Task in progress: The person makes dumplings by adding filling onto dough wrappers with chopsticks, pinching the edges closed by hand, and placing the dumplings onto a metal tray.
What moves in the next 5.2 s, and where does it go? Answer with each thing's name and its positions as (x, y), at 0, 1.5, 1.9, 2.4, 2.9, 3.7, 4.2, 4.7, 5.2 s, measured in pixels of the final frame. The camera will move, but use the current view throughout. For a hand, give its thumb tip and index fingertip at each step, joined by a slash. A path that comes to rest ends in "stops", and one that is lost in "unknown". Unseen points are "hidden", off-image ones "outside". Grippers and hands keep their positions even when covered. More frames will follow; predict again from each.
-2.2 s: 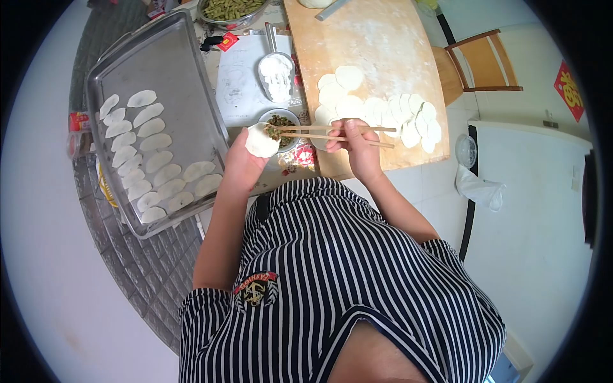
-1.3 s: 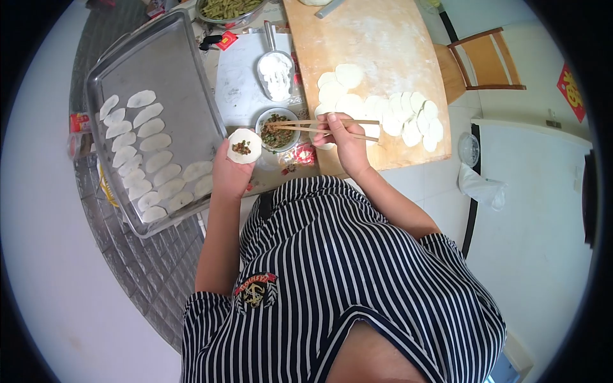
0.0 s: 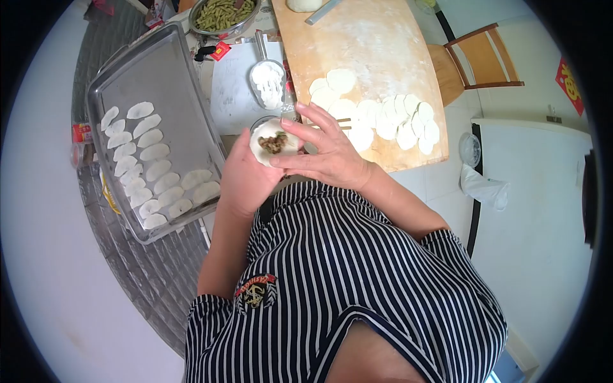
white dumpling wrapper: (275, 143) (331, 185) (321, 178) (318, 180) (313, 180) (300, 155) (294, 154) (284, 163) (256, 173)
left hand: (249, 132)/(283, 120) (301, 183)/(333, 169) (297, 157)/(322, 143) (297, 155)/(321, 157) (291, 151)/(315, 155) (301, 157)/(293, 122) (277, 154)/(277, 133) (268, 162)/(269, 146) (239, 166)/(247, 151)
right hand: (292, 174)/(279, 163) (354, 254)/(300, 123) (323, 164)/(295, 132) (320, 159)/(284, 141) (316, 158)/(283, 143) (298, 166)/(286, 144) (294, 161)/(287, 147) (282, 169)/(275, 159) (254, 178)/(251, 170)

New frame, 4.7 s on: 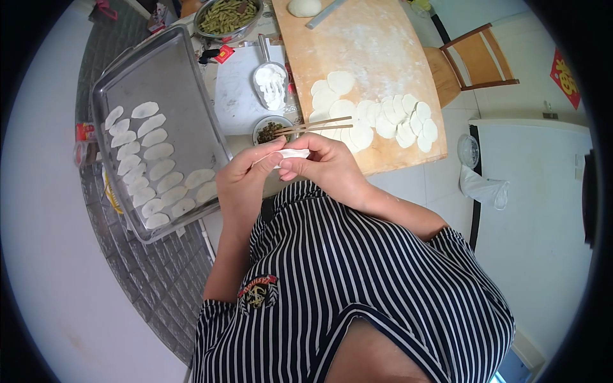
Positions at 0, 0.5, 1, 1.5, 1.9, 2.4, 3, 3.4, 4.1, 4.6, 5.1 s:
white dumpling wrapper: (290, 155) (267, 163) (241, 171) (221, 173) (229, 171) (234, 173) (232, 172) (228, 175) (199, 163) stops
left hand: (275, 154)/(276, 139) (247, 156)/(254, 144) (225, 174)/(231, 159) (200, 175)/(214, 165) (219, 183)/(218, 160) (218, 182)/(224, 162) (215, 176)/(227, 169) (198, 178)/(215, 174) (186, 159)/(186, 156) (204, 153)/(203, 146) (296, 147)/(299, 141)
right hand: (288, 161)/(281, 152) (262, 170)/(258, 163) (234, 178)/(235, 170) (228, 177)/(225, 174) (228, 178)/(229, 170) (227, 172)/(230, 172) (225, 169)/(226, 168) (228, 168)/(226, 168) (273, 159)/(267, 158) (367, 133)/(377, 134) (352, 102)/(355, 98)

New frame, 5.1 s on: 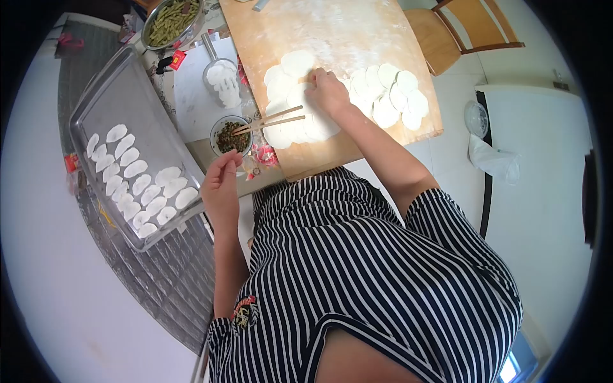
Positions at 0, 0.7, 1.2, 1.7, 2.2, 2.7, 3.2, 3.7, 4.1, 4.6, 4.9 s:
pair of wooden chopsticks: (270, 121) (270, 121) (259, 128) (262, 117) (262, 113) (267, 112) (268, 119) (263, 117) stops
white dumpling wrapper: (316, 96) (324, 135) (234, 196) (216, 200) (217, 200) (218, 191) (221, 161) (216, 162) (210, 172) (227, 160) (234, 159)
left hand: (231, 161)/(234, 153) (317, 145)/(319, 117) (233, 204)/(229, 180) (200, 203)/(205, 190) (202, 203)/(205, 191) (211, 195)/(211, 184) (225, 176)/(216, 153) (222, 177)/(211, 151) (194, 180)/(198, 159) (203, 163)/(216, 142) (209, 162)/(221, 140)
right hand: (309, 87)/(314, 82) (333, 139)/(329, 130) (252, 138)/(241, 126) (252, 112)/(248, 112) (253, 105)/(251, 113) (265, 101)/(260, 109) (266, 100)/(259, 113) (260, 96)/(253, 111) (254, 106)/(253, 113) (254, 156)/(239, 147) (251, 172)/(232, 158)

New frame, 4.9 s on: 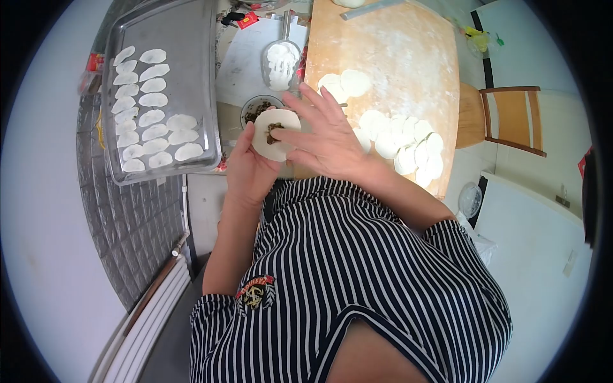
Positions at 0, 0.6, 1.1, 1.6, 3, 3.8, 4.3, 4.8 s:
white dumpling wrapper: (277, 134) (289, 138) (293, 139) (316, 147) (324, 161) (317, 166) (188, 160) (142, 146)
left hand: (248, 126)/(271, 112) (261, 127)/(284, 114) (263, 126)/(289, 114) (325, 160)/(322, 128) (310, 151)/(333, 142) (307, 164)/(318, 161) (156, 137)/(208, 146) (132, 151)/(146, 130)
right hand: (290, 154)/(278, 133) (290, 170)/(276, 141) (306, 165)/(291, 156) (315, 152)/(319, 140) (343, 164)/(303, 124) (310, 163)/(281, 131) (176, 149)/(178, 122) (143, 154)/(147, 134)

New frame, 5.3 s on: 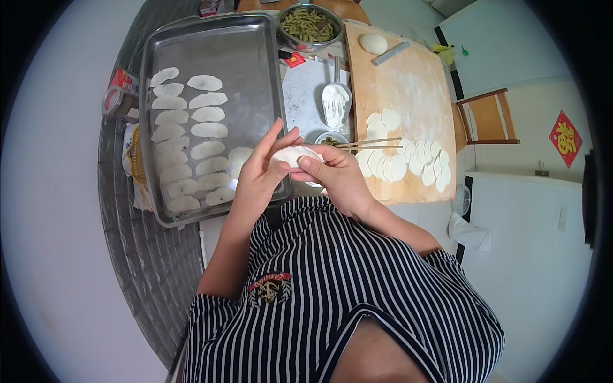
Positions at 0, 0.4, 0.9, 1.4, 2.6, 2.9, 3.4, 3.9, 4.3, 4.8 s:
white dumpling wrapper: (296, 157) (289, 154) (290, 152) (293, 155) (289, 151) (285, 158) (258, 137) (249, 135) stops
left hand: (286, 150)/(296, 133) (287, 150)/(292, 137) (274, 144)/(282, 139) (287, 145)/(294, 135) (273, 150)/(280, 146) (280, 162)/(282, 157) (252, 133)/(255, 134) (239, 135)/(241, 131) (320, 148)/(319, 144) (393, 164)/(391, 159)
right hand: (303, 160)/(291, 149) (299, 155)/(292, 149) (296, 154)/(292, 148) (296, 159)/(295, 154) (299, 152)/(297, 150) (293, 161)/(292, 158) (315, 156)/(308, 153) (394, 171)/(393, 173) (400, 166)/(403, 169) (406, 163)/(406, 166)

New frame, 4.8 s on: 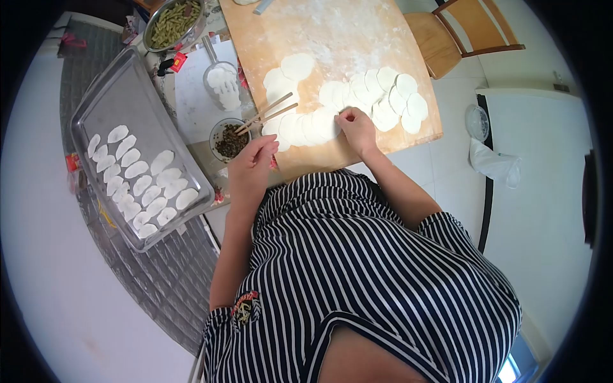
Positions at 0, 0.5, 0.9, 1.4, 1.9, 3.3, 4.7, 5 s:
pair of wooden chopsticks: (266, 115) (266, 115) (259, 118) (262, 116) (262, 116) (259, 130) (266, 172) (270, 176)
white dumpling wrapper: (328, 122) (310, 152) (233, 191) (213, 199) (210, 198) (214, 163) (232, 174) (232, 175)
left hand: (271, 147)/(273, 138) (313, 146)/(313, 125) (216, 190)/(227, 175) (199, 201)/(201, 187) (196, 200)/(198, 186) (199, 169)/(205, 148) (217, 175)/(223, 164) (217, 176)/(223, 167)
right hand: (338, 118)/(343, 119) (313, 146)/(314, 139) (249, 122)/(243, 114) (254, 107)/(249, 112) (257, 104)/(253, 112) (259, 109)/(253, 121) (260, 186)/(252, 180) (262, 190)/(253, 185)

